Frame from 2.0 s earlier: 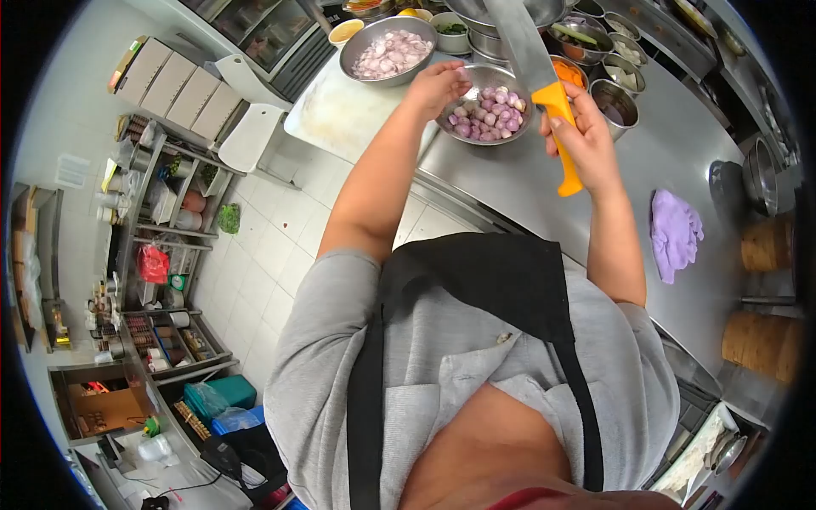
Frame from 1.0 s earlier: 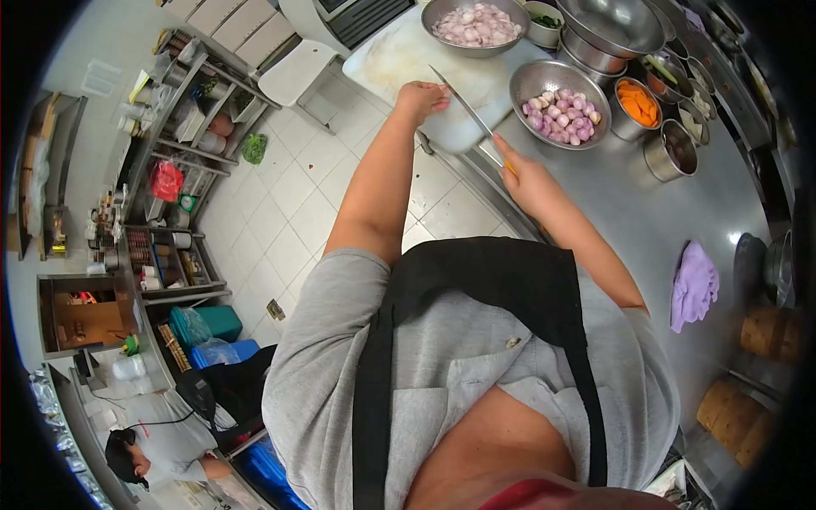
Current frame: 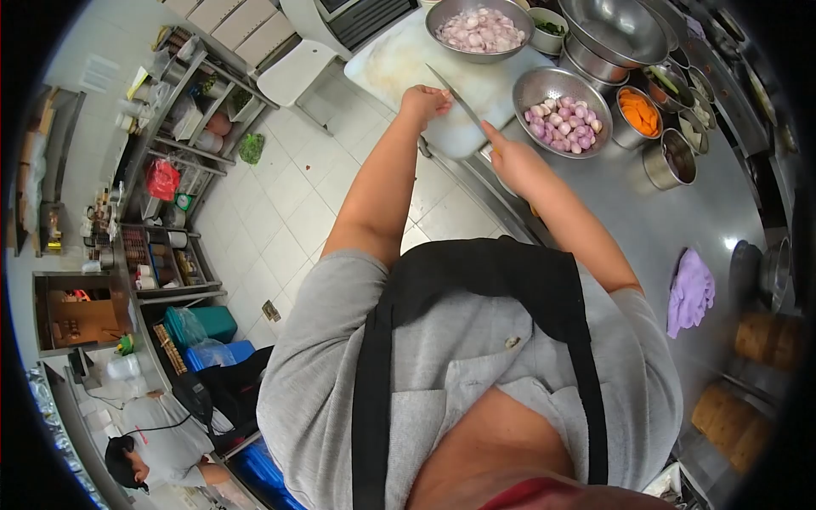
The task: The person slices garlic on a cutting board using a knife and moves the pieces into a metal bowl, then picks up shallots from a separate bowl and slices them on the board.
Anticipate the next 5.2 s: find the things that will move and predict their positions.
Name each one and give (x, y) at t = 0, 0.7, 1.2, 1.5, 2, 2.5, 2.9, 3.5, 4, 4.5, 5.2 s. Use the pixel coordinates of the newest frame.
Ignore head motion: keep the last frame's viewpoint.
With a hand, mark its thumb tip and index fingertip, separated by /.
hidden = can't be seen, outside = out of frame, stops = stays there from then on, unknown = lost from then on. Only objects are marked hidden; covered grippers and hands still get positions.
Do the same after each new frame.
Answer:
chef's knife with yellow handle: (483, 127) (491, 143) (496, 143) (483, 129) (499, 144) (497, 145) (496, 147) (502, 146) (498, 144) (493, 146) (485, 139)
peeled garlic cloves: (446, 102) (445, 100) (446, 101) (446, 101) (445, 100) (445, 99) (443, 99) (449, 95) (462, 85) stops
right hand: (496, 151)/(486, 117) (508, 170)/(497, 132) (513, 170)/(501, 134) (496, 150)/(485, 117) (519, 175)/(507, 138) (513, 169)/(501, 133) (514, 173)/(502, 137) (518, 166)/(505, 131) (512, 162)/(504, 126) (505, 171)/(496, 136) (500, 162)/(490, 127)

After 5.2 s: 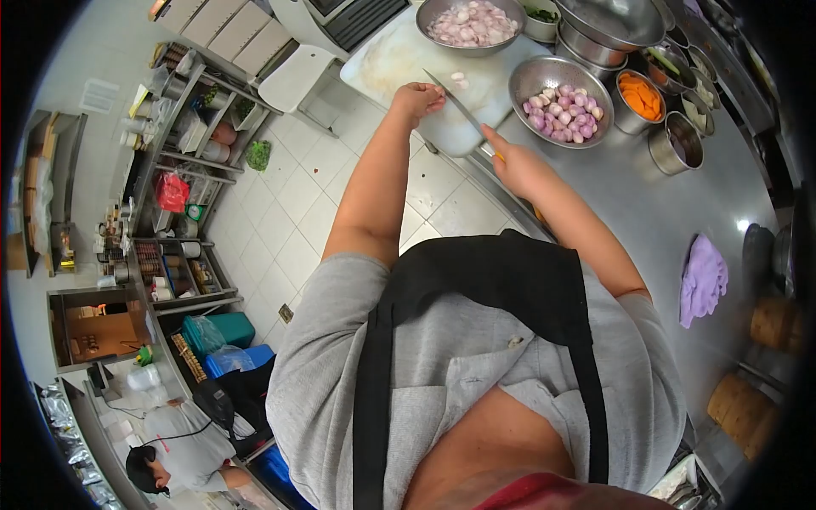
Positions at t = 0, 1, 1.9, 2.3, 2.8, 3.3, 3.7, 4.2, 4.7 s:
chef's knife with yellow handle: (483, 135) (497, 145) (498, 149) (492, 144) (493, 143) (489, 142) (494, 146) (498, 145) (490, 155)
left hand: (442, 85)/(439, 85) (441, 85)/(440, 87) (439, 83)/(438, 86) (438, 83)/(438, 87) (440, 84)/(433, 80) (435, 83)/(430, 81) (436, 84)/(430, 80) (430, 88)/(425, 87) (438, 96)/(420, 97)
right hand: (500, 158)/(487, 122) (515, 174)/(503, 136) (513, 177)/(506, 138) (511, 172)/(498, 135) (511, 172)/(501, 134) (508, 170)/(496, 133) (511, 175)/(503, 138) (514, 173)/(506, 135) (512, 164)/(501, 146)

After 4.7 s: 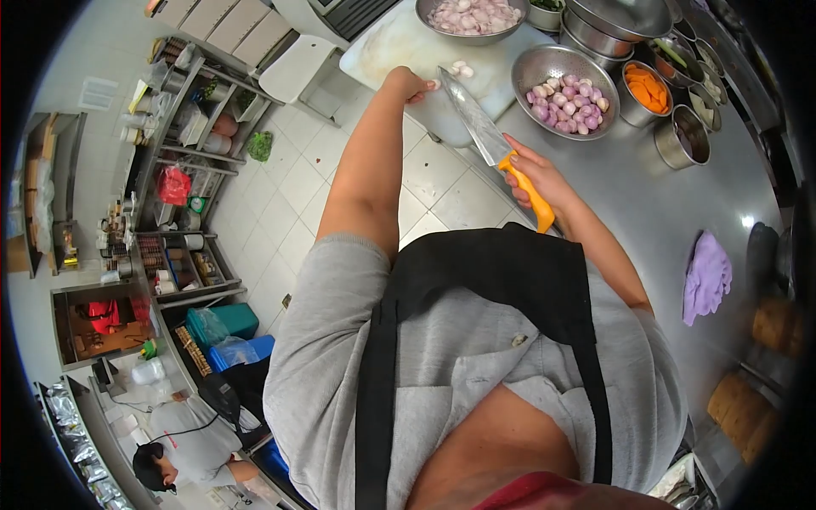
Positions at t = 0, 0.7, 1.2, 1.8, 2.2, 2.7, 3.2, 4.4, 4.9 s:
chef's knife with yellow handle: (492, 145) (474, 133) (496, 145) (483, 141) (476, 136) (475, 145) (495, 142) (485, 138) (483, 146)
right hand: (515, 155)/(504, 136) (488, 140)/(481, 121) (510, 158)/(503, 135) (500, 150)/(496, 130) (490, 144)/(485, 124) (491, 152)/(481, 128) (510, 153)/(504, 132) (501, 147)/(495, 128) (499, 156)/(491, 135)

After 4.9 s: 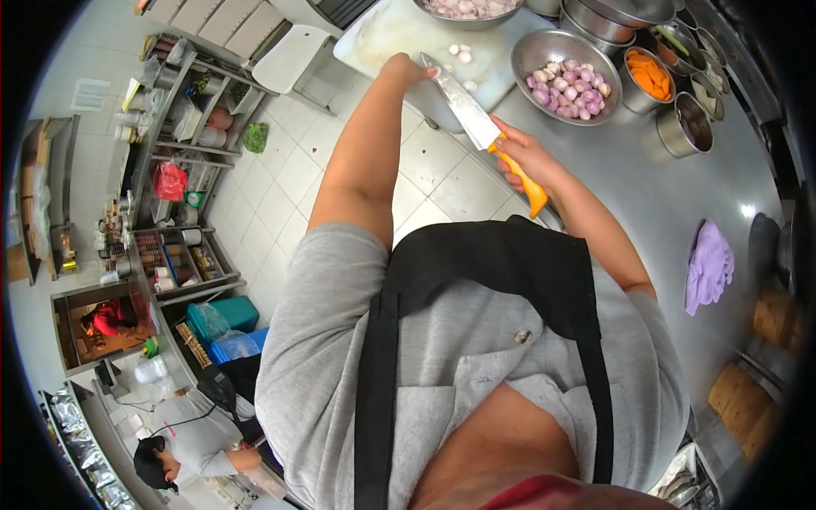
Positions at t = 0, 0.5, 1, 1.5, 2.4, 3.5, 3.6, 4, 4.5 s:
right hand: (499, 142)/(491, 120) (514, 134)/(505, 114) (502, 132)/(496, 112) stops

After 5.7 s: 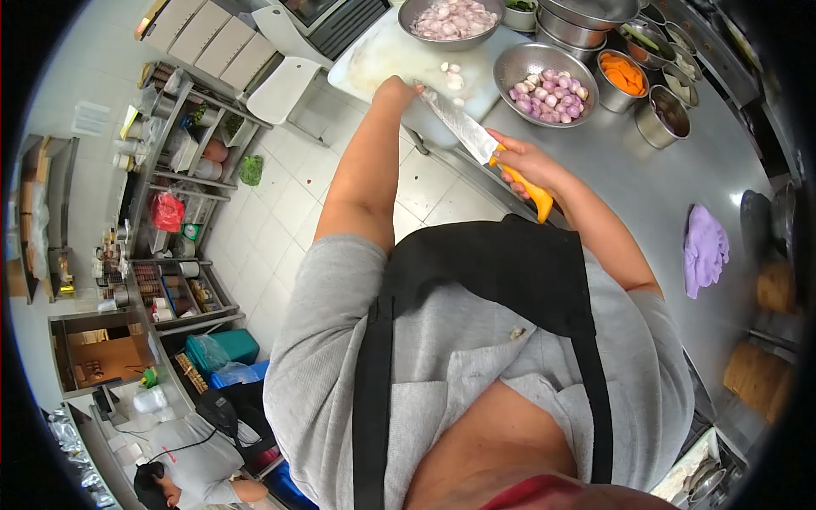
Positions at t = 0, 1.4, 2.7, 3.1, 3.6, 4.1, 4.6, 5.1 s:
chef's knife with yellow handle: (482, 145) (473, 123) (423, 126) (462, 67) (605, 104) (627, 114) (618, 128) (524, 131)
peeled garlic cloves: (453, 76) (422, 85) hidden hidden outside hidden hidden hidden
left hand: (424, 83)/(399, 89) (402, 63)/(404, 56) (407, 67)/(387, 59) outside outside (515, 18)/(515, 10) (539, 89)/(541, 77) (440, 66)/(443, 64)
right hand: (496, 151)/(484, 130) (499, 152)/(486, 124) (433, 136)/(433, 114) (481, 90)/(472, 61) (622, 144)/(618, 105) (633, 151)/(633, 117) (624, 166)/(620, 145) (540, 162)/(535, 136)

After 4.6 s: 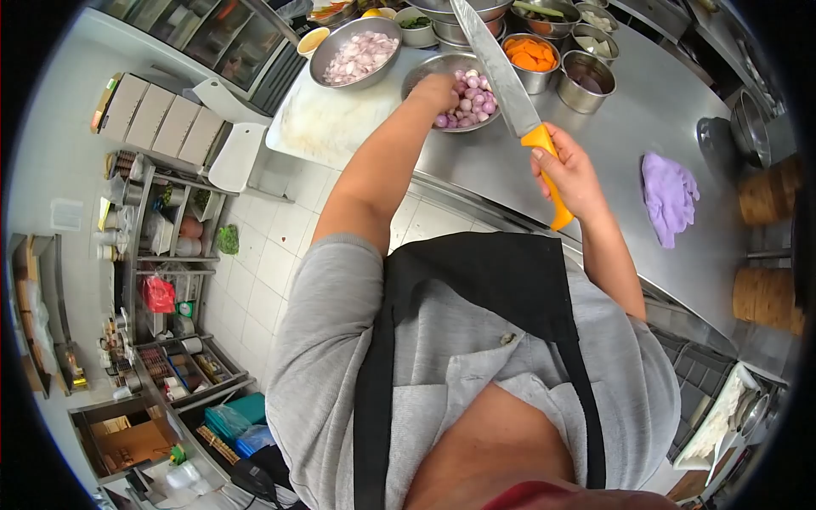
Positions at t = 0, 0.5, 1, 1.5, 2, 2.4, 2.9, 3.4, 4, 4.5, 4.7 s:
chef's knife with yellow handle: (520, 112) (435, 148) (404, 163) (403, 165) (394, 163) (404, 172) (404, 168) (391, 163) (403, 178) (417, 165) (410, 172)
small peeled shallot: hidden (353, 117) (355, 140) (356, 140) (356, 138) (356, 139) (357, 139) (356, 139) (356, 135) (349, 128) (349, 142)
left hand: (453, 98)/(454, 86) (352, 110)/(355, 106) (351, 129)/(353, 133) (352, 128)/(354, 134) (353, 129)/(354, 134) (352, 128)/(353, 134) (353, 130)/(351, 131) (354, 129)/(349, 132) (347, 129)/(346, 133) (356, 129)/(350, 119) (347, 134)/(342, 135)
right hand: (535, 147)/(529, 127) (455, 172)/(448, 148) (427, 178)/(409, 154) (426, 182)/(404, 155) (419, 182)/(397, 155) (424, 190)/(405, 161) (427, 187)/(408, 159) (417, 183)/(397, 157) (431, 196)/(411, 167) (438, 187)/(423, 153) (431, 194)/(417, 164)

